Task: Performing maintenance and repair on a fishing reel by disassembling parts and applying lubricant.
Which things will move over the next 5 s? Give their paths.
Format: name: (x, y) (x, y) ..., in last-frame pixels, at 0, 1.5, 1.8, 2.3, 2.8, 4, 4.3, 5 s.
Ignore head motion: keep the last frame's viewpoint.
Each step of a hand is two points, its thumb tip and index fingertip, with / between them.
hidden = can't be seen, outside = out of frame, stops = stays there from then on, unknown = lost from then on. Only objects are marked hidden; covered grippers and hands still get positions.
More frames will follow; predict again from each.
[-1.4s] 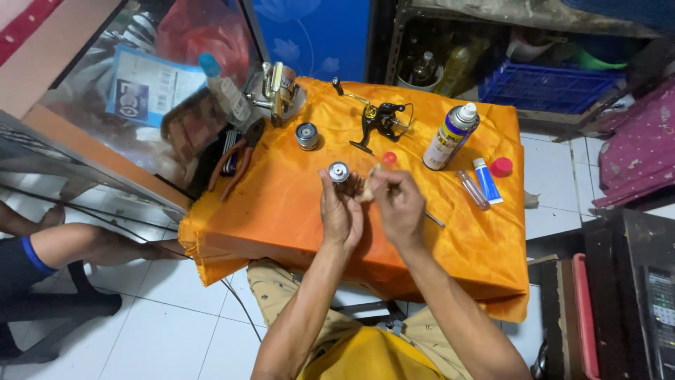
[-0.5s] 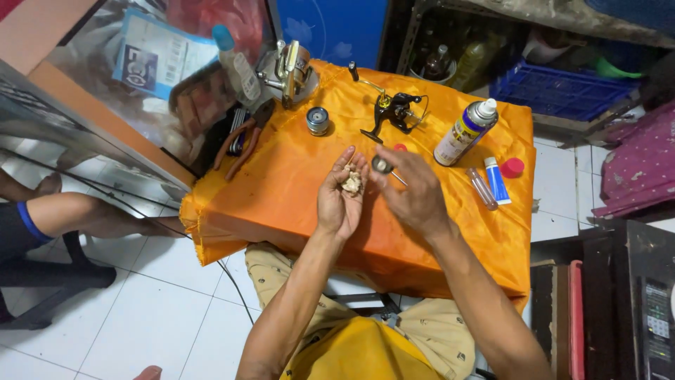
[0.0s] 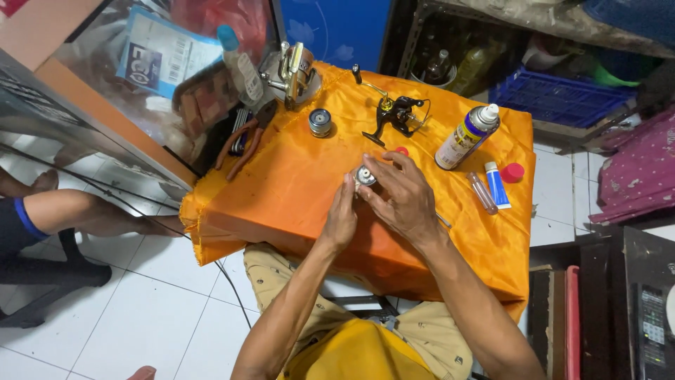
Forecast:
small round reel drag knob: (365, 175) (365, 183) (361, 183) (348, 176) (344, 178) (354, 175) (357, 174) (370, 177)
crumpled beige wiping rag: hidden (322, 171) (327, 183) (337, 169) hidden (336, 176) (339, 180) (347, 196)
left hand: (350, 173)/(375, 165) (304, 158)/(328, 169) (314, 163)/(332, 152) (334, 167)/(359, 147) (331, 167)/(348, 155) (340, 173)/(330, 142) (330, 171)/(327, 151) (368, 183)/(373, 163)
right hand: (361, 186)/(363, 157) (373, 177)/(355, 176) (370, 172)/(350, 180) (343, 178)/(345, 156) (343, 187)/(342, 154) (355, 183)/(360, 163) (363, 183)/(363, 170) (374, 184)/(379, 175)

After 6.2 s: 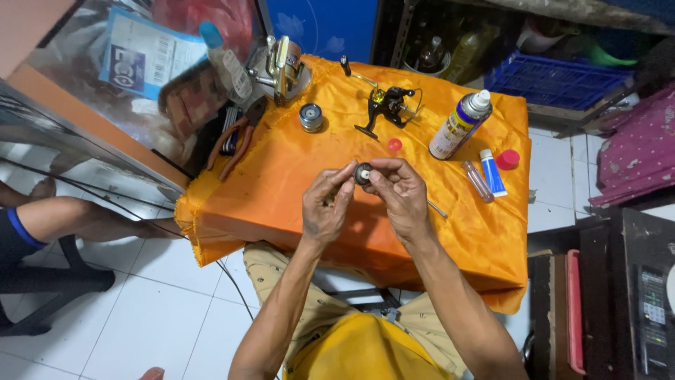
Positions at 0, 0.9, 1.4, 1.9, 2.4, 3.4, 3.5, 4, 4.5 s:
small round reel drag knob: (364, 174) (357, 180) (349, 179) (343, 188) (353, 177) stops
red-handled double-ended screwdriver: (432, 207) (432, 207) (432, 207) (432, 207) (432, 207) (406, 183) (403, 187) (402, 154) (391, 174)
left hand: (351, 180)/(350, 161) (353, 188)/(355, 193) (347, 177)/(348, 193) (342, 179)/(334, 195) (339, 176)/(359, 182) (356, 191)/(359, 166) (351, 184)/(360, 169) (351, 186)/(352, 169) (352, 183)/(354, 168)
right hand: (372, 173)/(373, 161) (361, 180)/(360, 172) (354, 183)/(350, 174) (341, 195)/(338, 181) (351, 182)/(355, 170) (400, 193)/(404, 178) (399, 192)/(399, 184) (393, 149)/(385, 153) (374, 188)/(372, 189)

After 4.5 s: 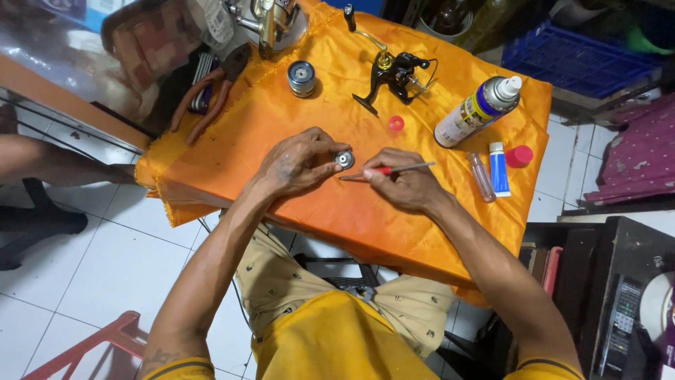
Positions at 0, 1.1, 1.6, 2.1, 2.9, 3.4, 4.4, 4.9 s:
red-handled double-ended screwdriver: (386, 171) (374, 199) stops
lubricant spray can: (475, 113) (475, 113) (465, 109) (399, 176) (388, 167) (388, 169) (386, 168) (411, 143)
left hand: (341, 165)/(346, 147) (342, 171)/(346, 149) (335, 175)/(341, 148) (330, 172)/(341, 133) (335, 174)/(337, 155) stops
right hand: (365, 175)/(362, 175) (453, 138)/(471, 117) (461, 107)/(513, 63) (366, 184)/(355, 140) (368, 178)/(347, 144) (364, 178)/(345, 144) (366, 179)/(350, 144) (384, 150)/(383, 101)

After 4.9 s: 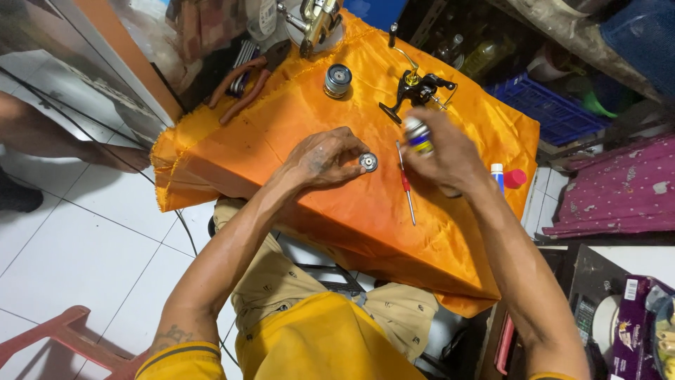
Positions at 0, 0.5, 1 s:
lubricant spray can: (430, 153) (481, 147) (482, 150)
right hand: (405, 156)/(411, 111) (455, 138)/(528, 116) (396, 186)/(414, 165)

